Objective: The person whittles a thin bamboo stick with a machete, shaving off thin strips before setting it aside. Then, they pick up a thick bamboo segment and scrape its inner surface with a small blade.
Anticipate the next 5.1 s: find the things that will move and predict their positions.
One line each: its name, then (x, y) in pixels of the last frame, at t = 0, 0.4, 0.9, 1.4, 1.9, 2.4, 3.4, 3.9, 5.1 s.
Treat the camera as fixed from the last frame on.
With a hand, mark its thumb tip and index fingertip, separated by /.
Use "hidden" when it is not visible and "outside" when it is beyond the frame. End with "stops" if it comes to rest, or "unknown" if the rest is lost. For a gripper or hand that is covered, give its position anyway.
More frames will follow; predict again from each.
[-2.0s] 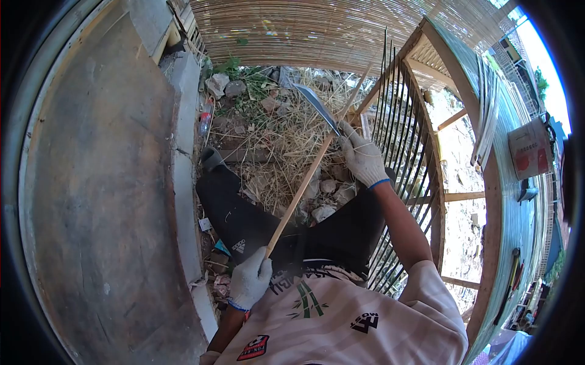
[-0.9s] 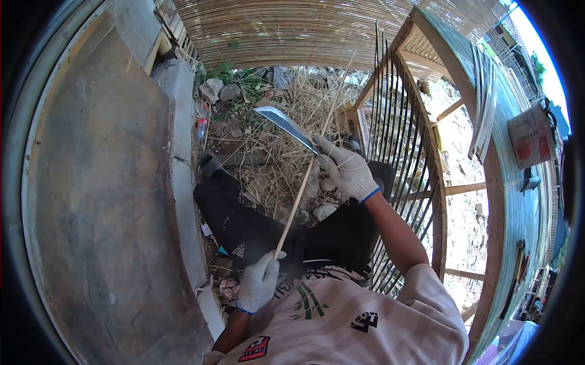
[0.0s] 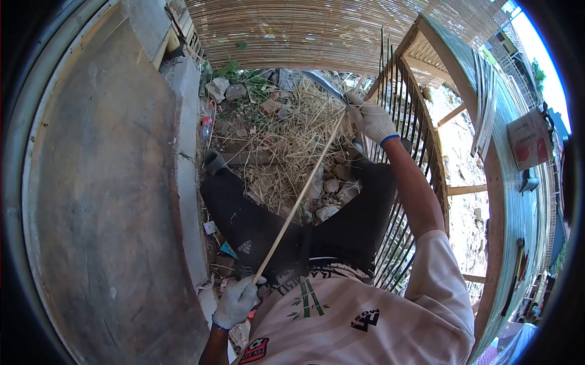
thin bamboo stick: (303, 193) (297, 191) (293, 175) (289, 178) (290, 187) (275, 192) (288, 169) (287, 183) (282, 168)
steel machete with dark handle: (335, 92) (350, 79) (274, 188) (276, 166) (300, 124) (408, 77) (269, 184) (285, 143) (350, 53)
left hand: (253, 286)/(261, 280) (246, 281)/(254, 276) (275, 218)/(281, 230) (268, 226)/(275, 239) (257, 270)/(261, 281) (231, 314)/(238, 323) (278, 202)/(285, 214) (270, 232)/(277, 244) (263, 220)/(273, 227)
right hand: (349, 108)/(347, 95) (361, 98)/(368, 84) (295, 202)/(290, 178) (300, 183)/(294, 163) (322, 140)/(317, 120) (408, 89)/(412, 86) (305, 199)/(288, 172) (313, 164)/(303, 139) (355, 63)/(355, 66)

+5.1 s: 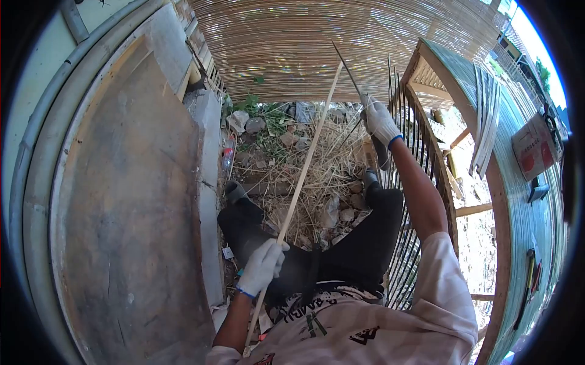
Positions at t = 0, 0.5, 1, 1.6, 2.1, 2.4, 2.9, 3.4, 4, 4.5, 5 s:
thin bamboo stick: (295, 197) (265, 149) (297, 160) (308, 142) (332, 126) (321, 128) (313, 155) (306, 162) (313, 165) (315, 170) (319, 174)
steel machete with dark handle: (356, 88) (306, 146) (286, 178) (286, 170) (302, 157) (284, 167) (280, 185) (270, 203) (287, 188) (279, 207) (288, 198)
left hand: (277, 244)/(286, 251) (261, 193)/(268, 194) (292, 190)/(295, 197) (299, 184)/(294, 186) (317, 173)/(311, 173) (303, 191)/(299, 188) (291, 230)/(290, 228) (284, 226)/(285, 220) (295, 233)/(292, 227) (295, 231)/(294, 224) (299, 232)/(297, 223)
right hand: (360, 97)/(361, 99) (307, 162)/(324, 140) (303, 184)/(301, 189) (301, 173)/(298, 185) (321, 157)/(313, 170) (306, 168)/(312, 178) (295, 191)/(307, 205) (283, 209)/(309, 217) (299, 196)/(308, 208) (292, 211)/(305, 221) (301, 204)/(314, 213)

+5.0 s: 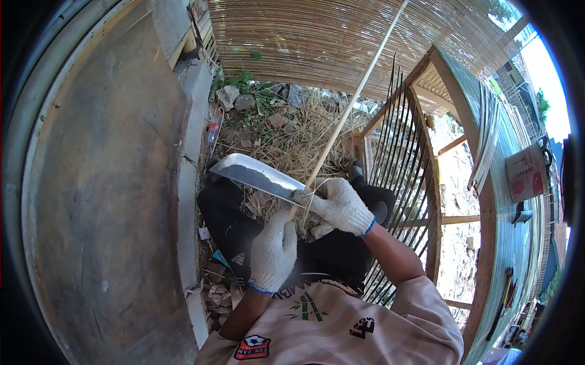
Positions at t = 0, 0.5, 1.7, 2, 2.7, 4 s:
thin bamboo stick: (319, 164) (327, 177) (311, 177) (321, 192) (312, 180) (317, 191)
steel machete with dark handle: (282, 186) (356, 104) (271, 213) (333, 142) (277, 207) (336, 116)
left hand: (290, 225)/(289, 215) (279, 248)/(277, 241) (287, 226)/(291, 235) (287, 250)/(292, 258) (287, 233)/(291, 245) (250, 289)/(255, 293)
right hand: (297, 195)/(307, 205) (363, 120)/(359, 137) (287, 219)/(295, 233) (342, 158)/(341, 177) (290, 215)/(295, 226) (347, 130)/(349, 145)

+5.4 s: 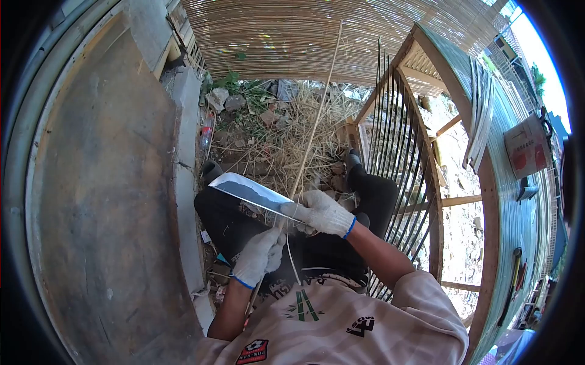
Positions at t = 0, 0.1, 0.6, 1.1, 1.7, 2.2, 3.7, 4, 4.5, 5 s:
thin bamboo stick: (300, 173) (303, 173) (299, 186) (313, 190) (310, 202) (301, 172) (305, 193) (305, 201) (303, 209) (291, 195)
steel machete with dark handle: (269, 200) (275, 186) (294, 147) (333, 115) (358, 95) (269, 207) (321, 115) (336, 100) (350, 87) (325, 109)
left hand: (276, 228)/(279, 243) (274, 234)/(278, 249) (261, 257)/(264, 272) (240, 290)/(242, 301) (227, 301)/(229, 311) (281, 220)/(285, 238) (245, 290)/(247, 302) (235, 302)/(239, 314) (230, 310)/(237, 319) (284, 214)/(291, 210)
right hand: (282, 207)/(292, 221) (288, 196)/(299, 211) (305, 158)/(314, 178) (345, 128)/(345, 146) (368, 107)/(366, 124) (285, 206)/(286, 223) (336, 123)/(335, 145) (348, 111)/(345, 131) (362, 97)/(355, 118) (333, 125)/(325, 133)

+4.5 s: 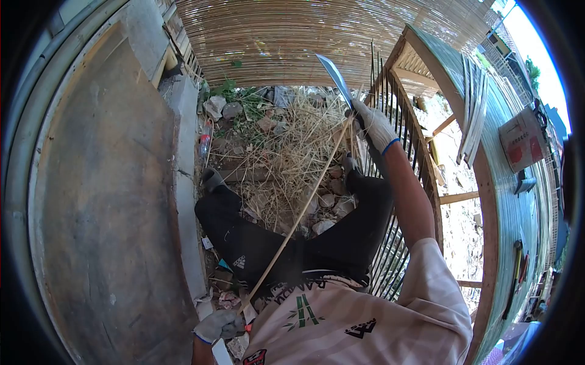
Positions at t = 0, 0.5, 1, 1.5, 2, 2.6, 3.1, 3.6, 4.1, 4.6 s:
thin bamboo stick: (303, 213) (289, 197) (251, 198) (264, 204) (295, 223) (269, 230) (256, 225) (277, 228) (284, 237) (285, 255)
steel machete with dark handle: (344, 90) (320, 113) (318, 197) (317, 188) (331, 161) (314, 161) (323, 175) (276, 184) (286, 193) (288, 210)
left hand: (233, 314)/(240, 323) (284, 217)/(290, 213) (249, 201)/(250, 203) (264, 214)/(268, 218) (286, 251)/(291, 256) (274, 205)/(279, 203) (258, 191)/(257, 180) (283, 202)/(287, 201) (292, 213)/(295, 219) (296, 228)/(297, 232)
right hand: (355, 100)/(350, 120) (328, 128)/(320, 137) (323, 185)/(310, 195) (310, 200)/(308, 194) (312, 174)/(314, 166) (314, 181)/(323, 169) (322, 199)/(317, 190) (300, 195)/(304, 188) (306, 199)/(312, 195) (304, 217)/(308, 214)

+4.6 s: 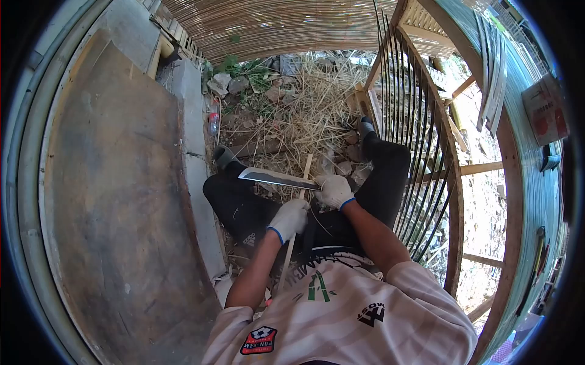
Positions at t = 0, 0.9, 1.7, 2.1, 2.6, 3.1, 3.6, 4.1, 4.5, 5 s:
thin bamboo stick: (293, 232) (295, 223) (277, 238) (280, 204) (263, 199) (272, 198) (282, 210) (287, 221) (284, 214) (277, 207)
steel machete with dark handle: (296, 182) (291, 173) (339, 89) (279, 159) (268, 164) (266, 157) (272, 148) (282, 126) (301, 109) (271, 164)
left hand: (304, 202)/(306, 207) (303, 201)/(304, 208) (280, 227)/(283, 235) (280, 192)/(288, 195) (261, 184)/(265, 183) (270, 182)/(279, 190) (278, 191)/(283, 205) (284, 198)/(288, 214) (281, 204)/(285, 223) (278, 195)/(287, 204)
right hand: (314, 189)/(319, 186) (311, 182)/(316, 177) (345, 106)/(355, 109) (309, 168)/(315, 159) (277, 197)/(271, 182) (296, 165)/(288, 126) (304, 153)/(291, 129) (312, 142)/(302, 121) (317, 133)/(315, 120) (291, 179)/(311, 160)

